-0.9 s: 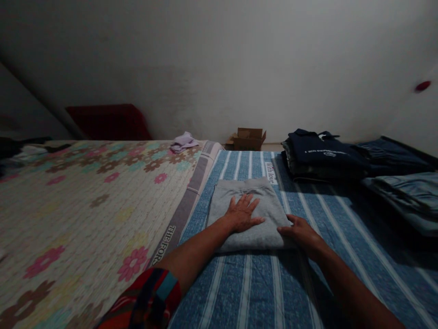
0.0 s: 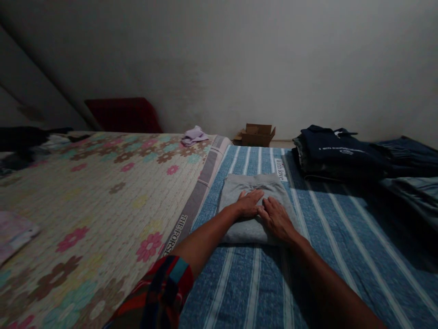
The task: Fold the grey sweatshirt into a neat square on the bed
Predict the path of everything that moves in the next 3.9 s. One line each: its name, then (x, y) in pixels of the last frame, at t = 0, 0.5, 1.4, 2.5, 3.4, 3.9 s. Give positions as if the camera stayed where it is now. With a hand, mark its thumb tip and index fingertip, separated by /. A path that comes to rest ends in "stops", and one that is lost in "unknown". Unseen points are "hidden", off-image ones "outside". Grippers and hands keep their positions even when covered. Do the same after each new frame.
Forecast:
left hand: (262, 207)/(264, 193) (222, 228)/(217, 219) (229, 234)/(222, 213) (254, 217)/(249, 205) (253, 210)/(249, 197) (249, 195)/(244, 185)
right hand: (259, 211)/(261, 203) (256, 214)/(262, 203) (255, 213)/(261, 204) (255, 214)/(261, 202) (257, 203)/(261, 194) (250, 190)/(254, 181)

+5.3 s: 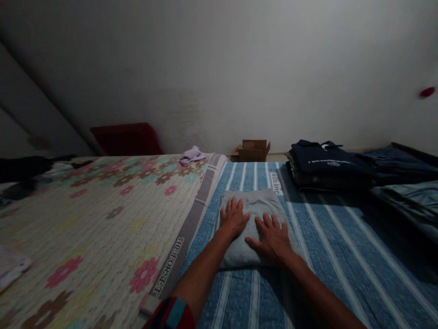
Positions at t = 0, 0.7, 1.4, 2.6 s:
left hand: (249, 214)/(242, 202) (246, 241)/(241, 226) unknown

